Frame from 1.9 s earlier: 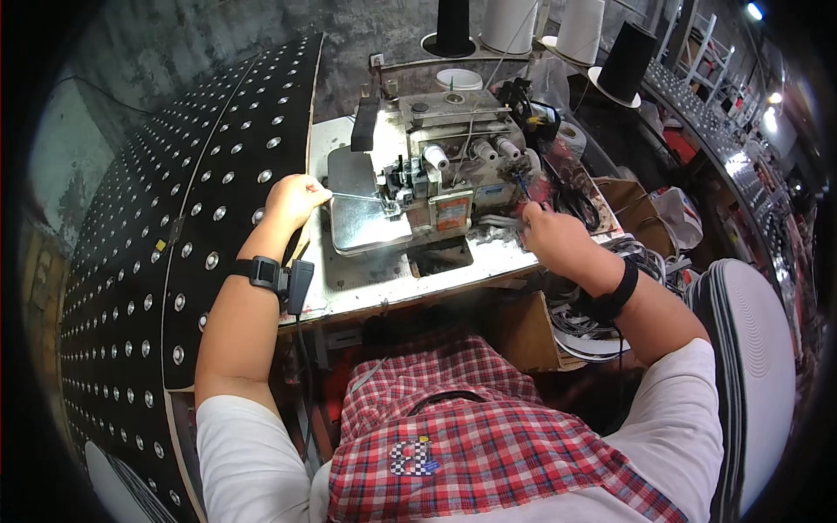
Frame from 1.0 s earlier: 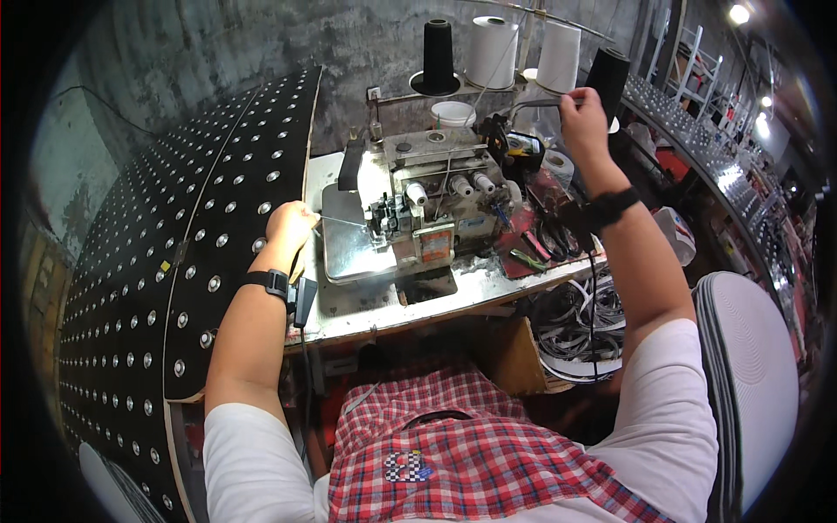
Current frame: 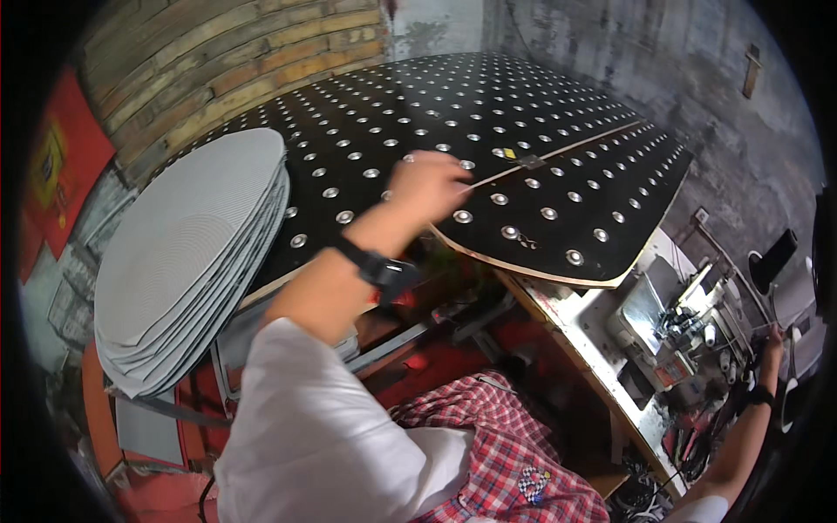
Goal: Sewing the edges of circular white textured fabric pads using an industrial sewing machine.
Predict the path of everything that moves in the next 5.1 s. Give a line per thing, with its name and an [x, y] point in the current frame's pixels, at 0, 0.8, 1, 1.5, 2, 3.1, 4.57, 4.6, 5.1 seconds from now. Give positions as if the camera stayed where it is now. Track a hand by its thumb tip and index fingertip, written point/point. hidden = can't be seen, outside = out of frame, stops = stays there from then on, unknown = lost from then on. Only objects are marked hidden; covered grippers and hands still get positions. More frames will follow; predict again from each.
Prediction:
round white textured fabric pad: [180, 235] [160, 229] [310, 199] [536, 303] [559, 291] [587, 284] [579, 278] [578, 278] [589, 285]
left hand: [461, 189]/[462, 176] [212, 124]/[211, 126] [396, 85]/[388, 72] [443, 315]/[435, 308] [300, 259]/[301, 256] [334, 268]/[343, 267] [303, 225]/[295, 232] [299, 229]/[288, 237] [323, 259]/[329, 257]
right hand: [771, 328]/[768, 327] [662, 442]/[653, 441] [610, 401]/[599, 396] [598, 351]/[583, 345] [602, 355]/[585, 343] [606, 359]/[593, 358] [602, 372]/[584, 382] [598, 371]/[580, 381] [612, 361]/[597, 367]

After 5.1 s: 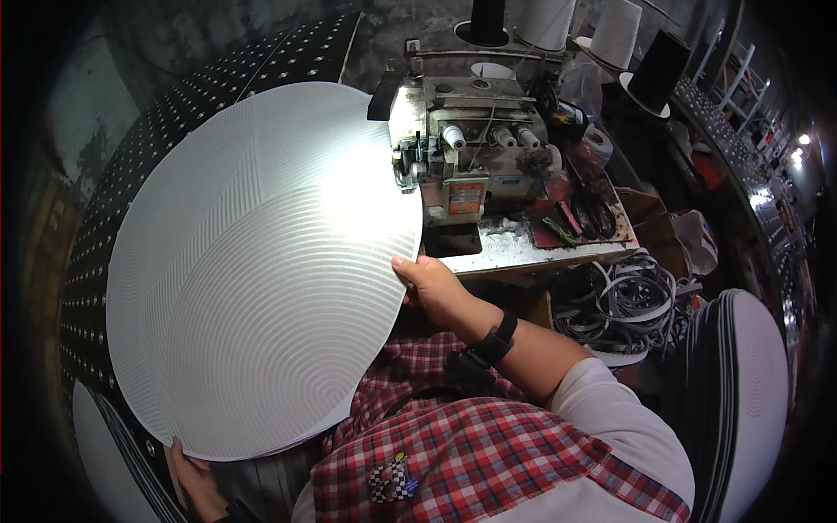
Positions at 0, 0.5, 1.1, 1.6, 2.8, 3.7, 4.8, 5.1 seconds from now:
long grey fabric trim strip: hidden [445, 266] [445, 266] [445, 266] [469, 308] [449, 344] [452, 331] [463, 368]
left hand: [172, 438]/[176, 428] [215, 446]/[219, 435] [224, 447]/[230, 431] [202, 441]/[206, 425] [195, 427]/[203, 411] [210, 433]/[211, 415] [216, 434]/[222, 419] [207, 426]/[209, 411]
right hand: [394, 259]/[390, 277] [386, 281]/[386, 297] [392, 294]/[391, 308] [388, 293]/[391, 309] [453, 322]/[456, 316] [475, 368]/[478, 369] [478, 298]/[475, 293] [429, 286]/[419, 274]

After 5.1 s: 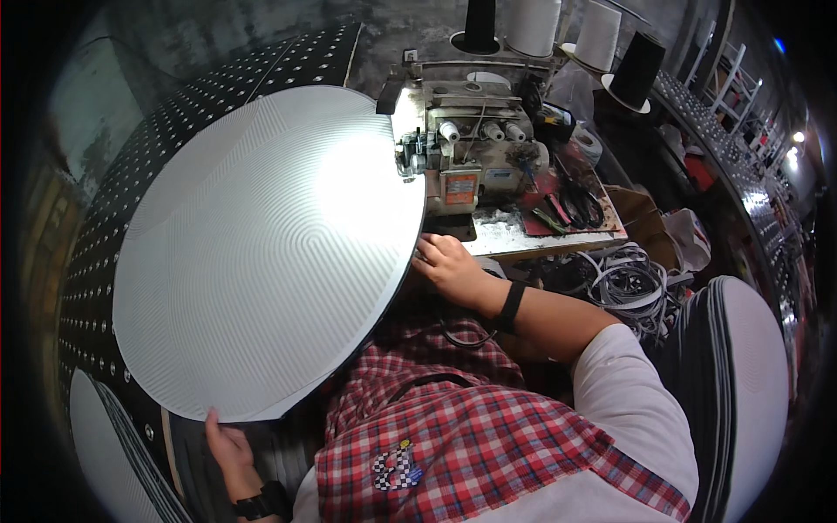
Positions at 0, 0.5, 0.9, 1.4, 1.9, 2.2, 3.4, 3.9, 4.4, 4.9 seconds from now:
round white textured fabric pad: [267, 248] [264, 256] [262, 259] [265, 258] [266, 259] [267, 258] [269, 245] [270, 245] [269, 240] [268, 231]
long grey fabric trim strip: [460, 333] [439, 302] [450, 322] [454, 349] [447, 346] [443, 331] [446, 325] [420, 302] [408, 325] [401, 310]
left hand: [209, 410]/[211, 396] [226, 420]/[231, 403] [242, 417]/[249, 405] [222, 422]/[219, 404] [235, 421]/[241, 405] [244, 419]/[250, 405] [241, 397]/[245, 387] [293, 371]/[303, 368] [335, 329]/[348, 331] [350, 286]/[362, 291]
right hand: [428, 270]/[419, 259] [433, 312]/[431, 305] [445, 347]/[445, 337] [454, 370]/[454, 358] [459, 364]/[459, 356] [465, 341]/[465, 330] [423, 363]/[423, 341] [371, 320]/[371, 331] [369, 262]/[365, 285] [376, 227]/[367, 243]

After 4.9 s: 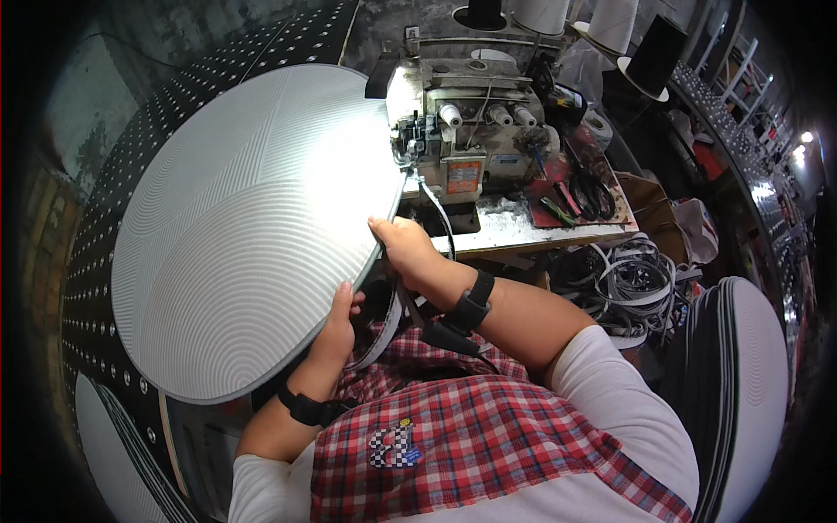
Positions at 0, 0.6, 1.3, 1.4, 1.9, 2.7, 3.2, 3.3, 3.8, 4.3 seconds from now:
round white textured fabric pad: [256, 228] [247, 175] [241, 165] [241, 165] [243, 163] [247, 162] [248, 163] [247, 163] stops
green thread snips: [557, 212] [557, 212] [557, 212] [557, 212] [509, 208] [365, 150] [364, 147] [364, 147] [350, 138] [350, 131]
long grey fabric trim strip: [399, 307] [448, 278] [644, 279] [644, 279] hidden hidden hidden hidden hidden hidden
left hand: [344, 283]/[358, 287] [263, 227]/[279, 232] [358, 157]/[369, 135] [365, 134]/[372, 118] [343, 141]/[343, 133] [346, 143]/[351, 133] [348, 141]/[351, 129] [346, 142]/[351, 130] [334, 138]/[341, 121] [326, 129]/[333, 115]
right hand: [372, 219]/[362, 236] [457, 244]/[455, 239] [635, 228]/[636, 224] [574, 218]/[571, 206] [518, 222]/[519, 209] [376, 140]/[360, 160] [379, 137]/[358, 154] [375, 139]/[359, 154] [361, 133]/[351, 155] [355, 119]/[346, 141]

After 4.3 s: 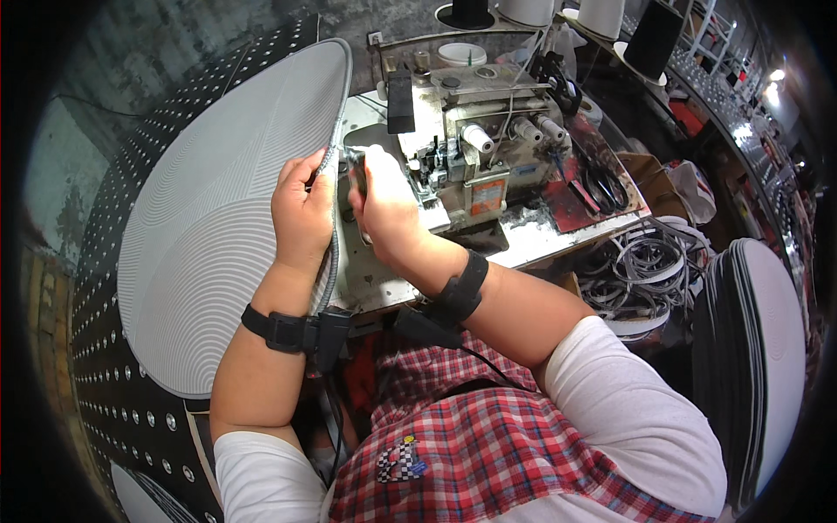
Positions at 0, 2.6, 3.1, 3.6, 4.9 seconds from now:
round white textured fabric pad: [228, 212] [785, 356] stops
round white textured fabric pad: [136, 499] hidden outside hidden [262, 323]
green thread snips: [358, 174] hidden [491, 225] [619, 178] [430, 257]
short grey fabric scrap: hidden hidden [455, 213] [580, 186] hidden

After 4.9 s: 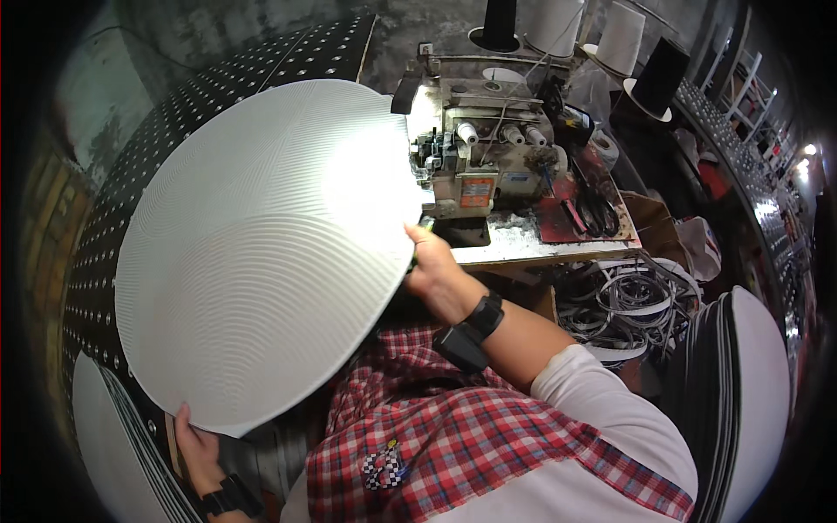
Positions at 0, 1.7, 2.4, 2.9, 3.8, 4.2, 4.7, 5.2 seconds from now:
round white textured fabric pad: [267, 248] [265, 254] [272, 258] [272, 258] [245, 270] [275, 248] stops
green thread snips: [422, 233] [438, 254] [490, 224] [476, 234] [476, 312] [479, 345] [479, 348] [507, 306]
long grey fabric trim strip: hidden hidden [459, 244] [450, 272] [469, 297] [465, 323] [464, 334] [491, 310]
left hand: [179, 404]/[185, 389] [245, 427]/[243, 407] [220, 424]/[221, 407] [232, 421]/[235, 408] [228, 401]/[231, 386] [214, 402]/[220, 386] [224, 411]/[226, 394] [220, 420]/[226, 406]
right hand: [402, 222]/[386, 224] [416, 254]/[417, 262] [468, 229]/[487, 233] [461, 244]/[476, 229] [477, 319]/[472, 299] [477, 356]/[471, 332] [485, 358]/[479, 348] [516, 306]/[510, 300]

